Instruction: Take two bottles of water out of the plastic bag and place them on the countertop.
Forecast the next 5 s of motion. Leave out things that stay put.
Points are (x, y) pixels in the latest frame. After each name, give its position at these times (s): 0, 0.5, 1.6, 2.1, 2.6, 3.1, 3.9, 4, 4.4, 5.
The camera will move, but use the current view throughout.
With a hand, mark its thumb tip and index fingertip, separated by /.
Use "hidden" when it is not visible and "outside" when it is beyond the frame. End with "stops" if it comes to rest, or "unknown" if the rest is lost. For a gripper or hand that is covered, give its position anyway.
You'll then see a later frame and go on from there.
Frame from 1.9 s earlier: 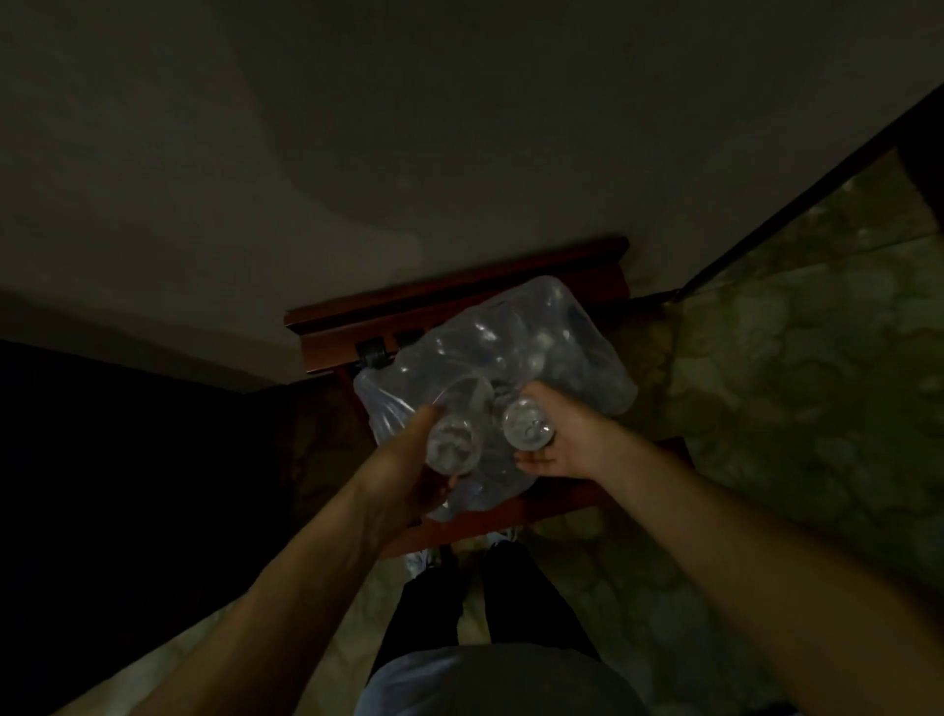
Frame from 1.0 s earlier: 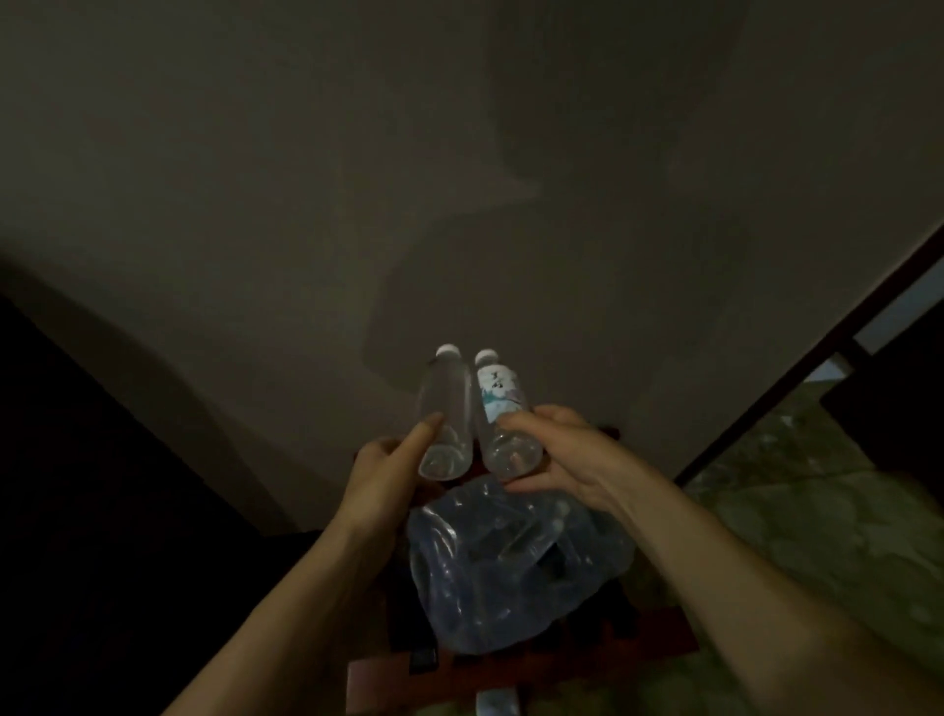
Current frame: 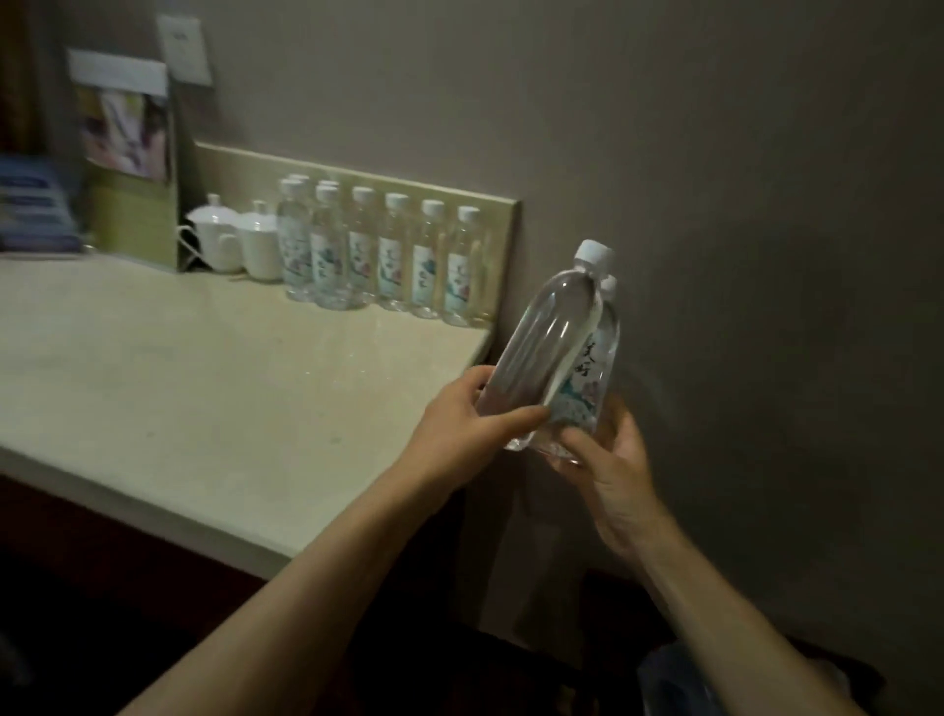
clear water bottle with white cap: (543, 347) (412, 312) (410, 302) (410, 303) (403, 294) (404, 290) stops
clear water bottle with white cap: (586, 372) (458, 315) (450, 312) (447, 310) (439, 302) (443, 299) stops
left hand: (542, 417)/(526, 387) (416, 333)/(392, 314) (349, 297)/(362, 279) (365, 307)/(341, 292) (365, 297)/(355, 284) (361, 295)/(348, 296) (365, 291)/(359, 299) stops
right hand: (551, 431)/(579, 388) (402, 348)/(444, 312) (356, 306)/(404, 284) (361, 307)/(404, 299) (369, 299)/(402, 293) (373, 299)/(408, 297) (382, 293)/(407, 295) stops

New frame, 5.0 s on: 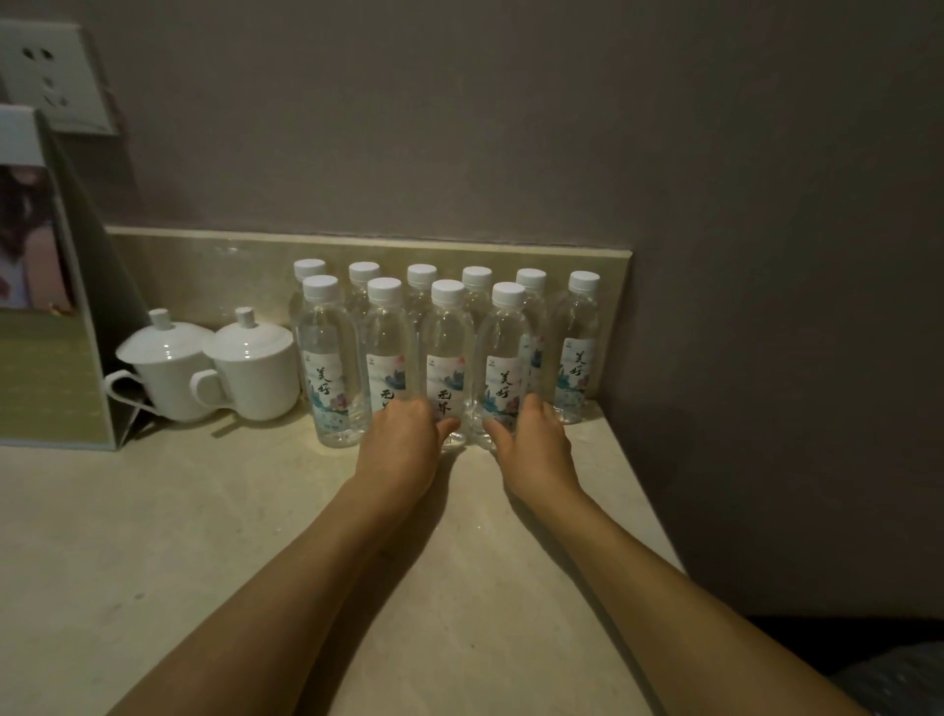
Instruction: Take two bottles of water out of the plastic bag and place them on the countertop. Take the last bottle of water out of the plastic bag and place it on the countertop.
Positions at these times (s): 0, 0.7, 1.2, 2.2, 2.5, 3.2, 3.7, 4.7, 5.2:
clear plastic bag: (897, 687) (897, 687) (897, 687) (897, 687) (897, 687) (897, 687) (897, 687) outside outside
left hand: (457, 414)/(440, 423) (461, 413)/(445, 423) (454, 411)/(443, 440) outside/(909, 574) outside outside outside outside outside
right hand: (488, 415)/(514, 401) (487, 415)/(513, 404) (484, 418)/(517, 400) outside/(940, 615) outside outside outside outside outside

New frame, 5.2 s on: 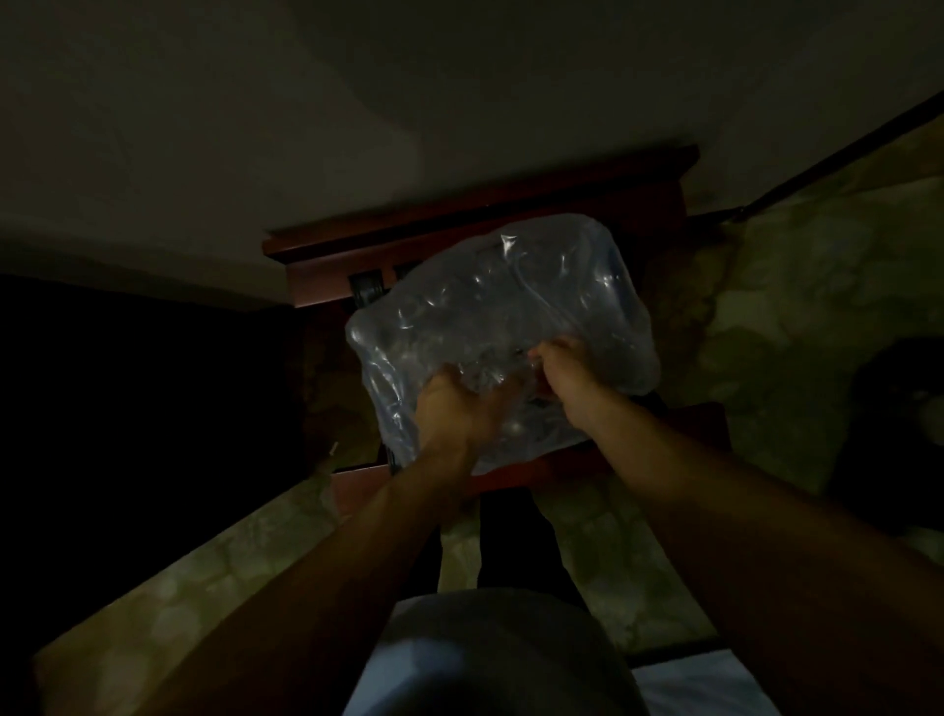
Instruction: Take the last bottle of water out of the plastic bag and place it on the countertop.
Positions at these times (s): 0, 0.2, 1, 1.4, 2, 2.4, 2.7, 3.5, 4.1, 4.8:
clear water bottle with white cap: (524, 376) (514, 378) (237, 332) outside hidden hidden hidden hidden hidden hidden
clear plastic bag: (501, 337) (502, 335) (360, 388) stops
left hand: (518, 368)/(479, 372) (494, 343)/(451, 351) outside/(80, 381) outside unknown
right hand: (530, 352)/(525, 355) (524, 338)/(513, 360) (121, 284)/(159, 331) outside unknown

